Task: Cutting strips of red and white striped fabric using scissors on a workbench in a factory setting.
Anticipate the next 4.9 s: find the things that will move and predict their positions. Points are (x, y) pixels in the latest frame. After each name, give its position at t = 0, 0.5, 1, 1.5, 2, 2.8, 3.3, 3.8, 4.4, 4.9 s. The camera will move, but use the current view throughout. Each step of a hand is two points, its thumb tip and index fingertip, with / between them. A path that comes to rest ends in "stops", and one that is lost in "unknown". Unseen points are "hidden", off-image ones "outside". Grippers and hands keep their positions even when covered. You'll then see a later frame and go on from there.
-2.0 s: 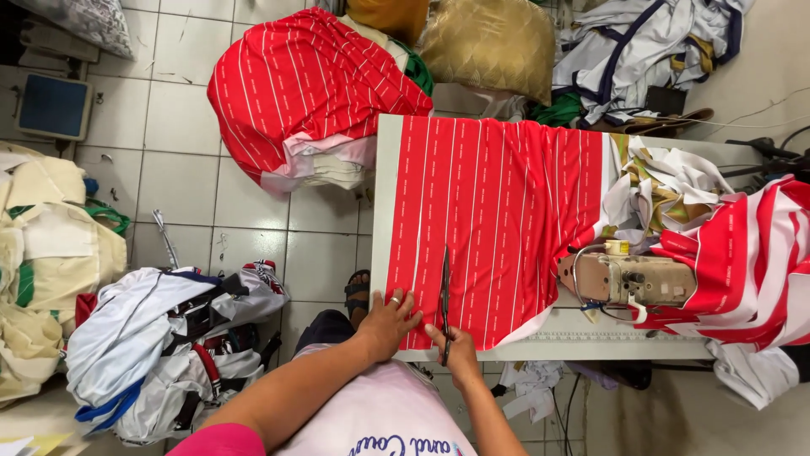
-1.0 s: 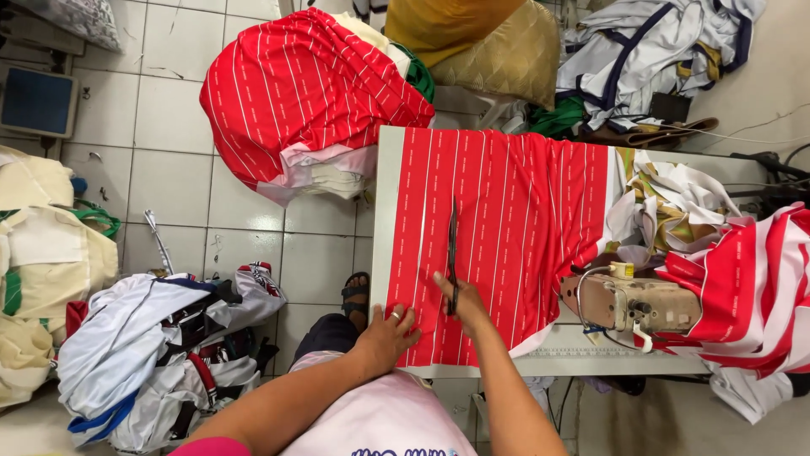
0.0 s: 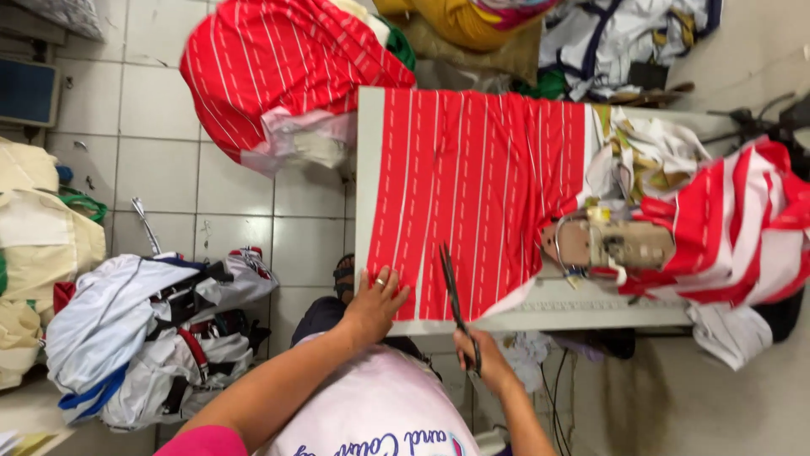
large black scissors: (457, 310) (452, 370) (441, 355) (449, 315) (453, 279) (459, 231) (463, 203) (466, 232) (483, 381) (459, 356)
left hand: (393, 320)/(410, 287) (406, 357)/(423, 320) (408, 358)/(422, 320) (399, 357)/(419, 323) (402, 351)/(420, 322) (407, 331)/(417, 324) (404, 330)/(416, 324) (407, 326)/(425, 318) (434, 376)/(453, 319) (433, 360)/(449, 321)
right hand: (454, 333)/(459, 351) (446, 392)/(448, 407) (423, 375)/(440, 389) (428, 332)/(438, 350) (432, 295)/(444, 314) (441, 242)/(451, 261) (446, 213)/(452, 232) (462, 244)/(459, 268) (482, 406)/(483, 424) (442, 378)/(451, 394)

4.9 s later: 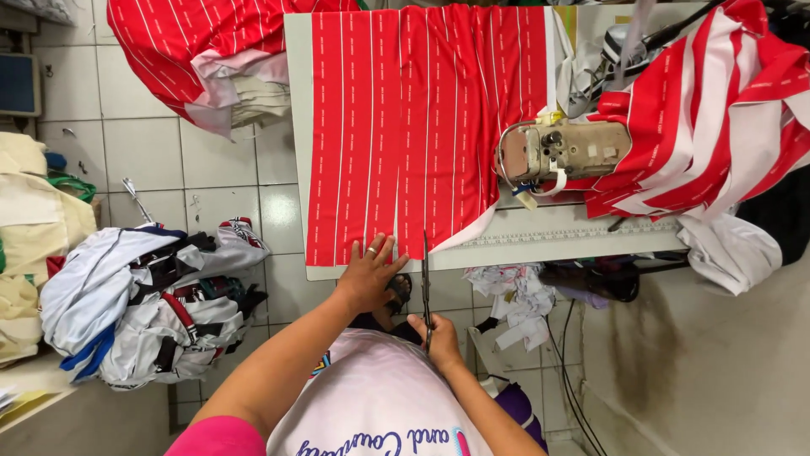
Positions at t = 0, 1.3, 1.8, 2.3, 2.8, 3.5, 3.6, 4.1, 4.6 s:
large black scissors: (427, 295) (427, 215) (427, 218) (431, 192) (430, 157) (433, 126) (434, 123) (456, 192) (482, 250)
left hand: (391, 296)/(406, 257) (381, 285)/(404, 258) (386, 271)/(403, 261) (386, 263)/(401, 262) (387, 257)/(400, 259) (385, 257)/(399, 259) (384, 255)/(401, 253) (393, 230)/(385, 184) (393, 261)/(401, 254)
right hand: (409, 317)/(421, 333) (406, 232)/(418, 253) (411, 235)/(423, 256) (410, 211)/(424, 231) (407, 174)/(423, 197) (412, 145)/(429, 164) (414, 143)/(430, 163) (470, 230)/(475, 223) (507, 290)/(502, 285)

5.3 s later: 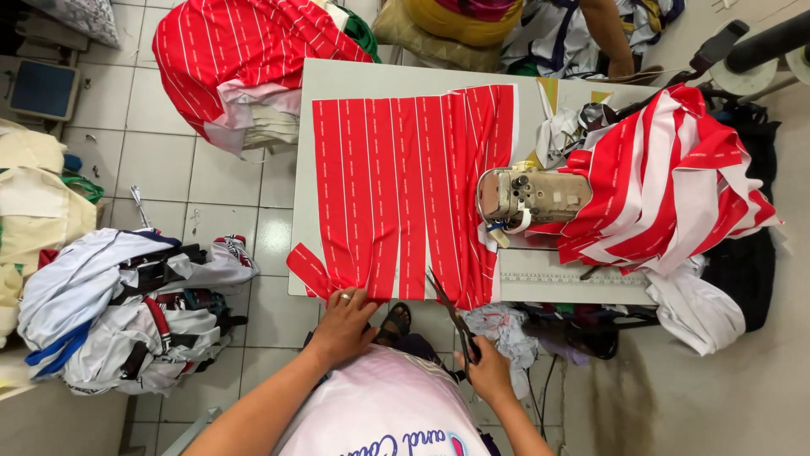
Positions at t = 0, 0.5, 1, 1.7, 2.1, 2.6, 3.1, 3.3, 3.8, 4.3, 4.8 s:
large black scissors: (457, 320) (407, 321) (360, 295) (352, 256) (351, 233) (349, 208) (345, 185) (342, 171) (339, 149) (345, 140) (392, 303)
left hand: (376, 330)/(372, 311) (357, 311)/(348, 277) (330, 293)/(336, 259) (312, 297)/(331, 264) (313, 296)/(329, 265) (313, 289)/(329, 264) (313, 290)/(329, 264) (313, 290)/(328, 265) (313, 290)/(330, 265) (316, 290)/(328, 265) (329, 278)/(350, 255)
right hand: (456, 354)/(469, 355) (406, 352)/(425, 358) (354, 317)/(367, 330) (334, 272)/(347, 290) (334, 253)/(346, 270) (332, 233)/(350, 246) (327, 206)/(346, 221) (325, 189)/(341, 208) (321, 168)/(341, 186) (333, 160)/(350, 177) (388, 329)/(396, 344)

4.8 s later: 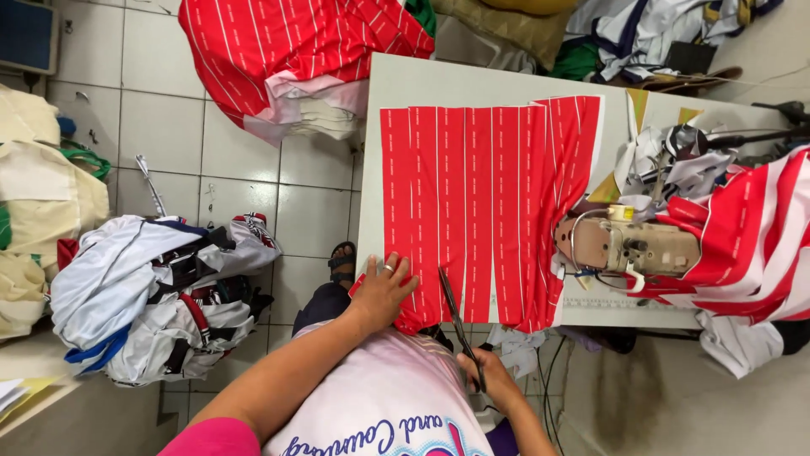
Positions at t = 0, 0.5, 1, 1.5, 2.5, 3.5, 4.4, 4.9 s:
large black scissors: (459, 328) (442, 299) (444, 277) (444, 247) (442, 195) (486, 278) (469, 290) (472, 256)
left hand: (398, 303)/(417, 276) (398, 314)/(415, 282) (399, 316)/(415, 283) (400, 315)/(415, 281) (398, 308)/(415, 282) (418, 306)/(434, 278) (424, 318)/(441, 288) (425, 319)/(442, 288)
right hand: (458, 355)/(466, 370) (425, 320)/(436, 336) (425, 303)/(439, 317) (426, 278)/(442, 290) (422, 214)/(437, 232) (482, 309)/(490, 328) (454, 313)/(465, 329) (453, 276)/(464, 294)

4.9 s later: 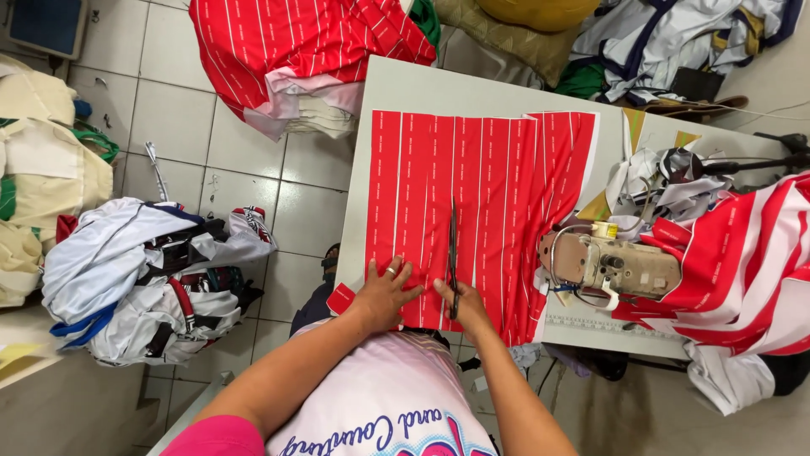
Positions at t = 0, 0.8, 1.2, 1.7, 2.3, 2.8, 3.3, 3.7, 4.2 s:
large black scissors: (453, 261) (458, 215) (457, 194) (458, 171) (488, 349) (474, 306) (479, 275) (481, 248) (484, 211)
left hand: (400, 320)/(420, 290) (402, 319)/(419, 291) (401, 317)/(419, 290) (400, 318)/(419, 291) (425, 322)/(453, 290) (421, 330)/(444, 298) stops
right hand: (432, 279)/(443, 298) (437, 233)/(450, 252) (435, 213)/(450, 231) (434, 186)/(451, 205) (484, 377)/(494, 395) (456, 326)/(467, 342) (456, 295)/(470, 310) (462, 267)/(476, 282) (465, 227)/(475, 248)

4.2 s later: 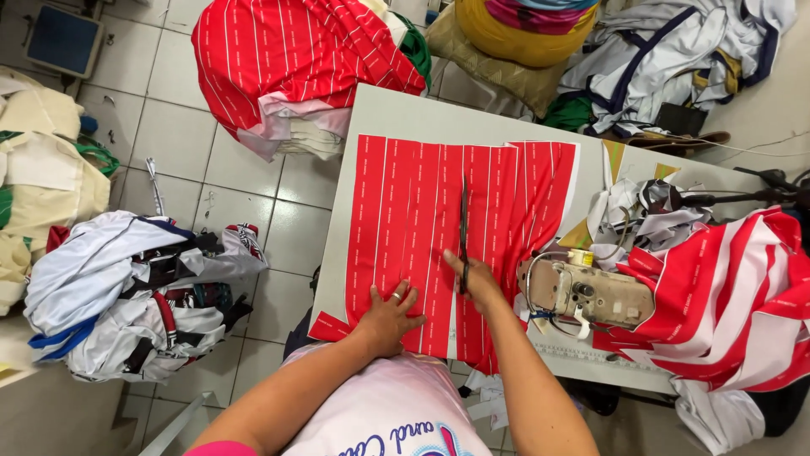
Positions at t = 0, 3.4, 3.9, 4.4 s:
red fabric sheet with white stripes: (449, 246) (503, 236) (460, 186) (451, 203)
left hand: (399, 348)/(423, 319) (499, 261)/(494, 213) (436, 160)/(437, 106) (425, 222)/(418, 180)

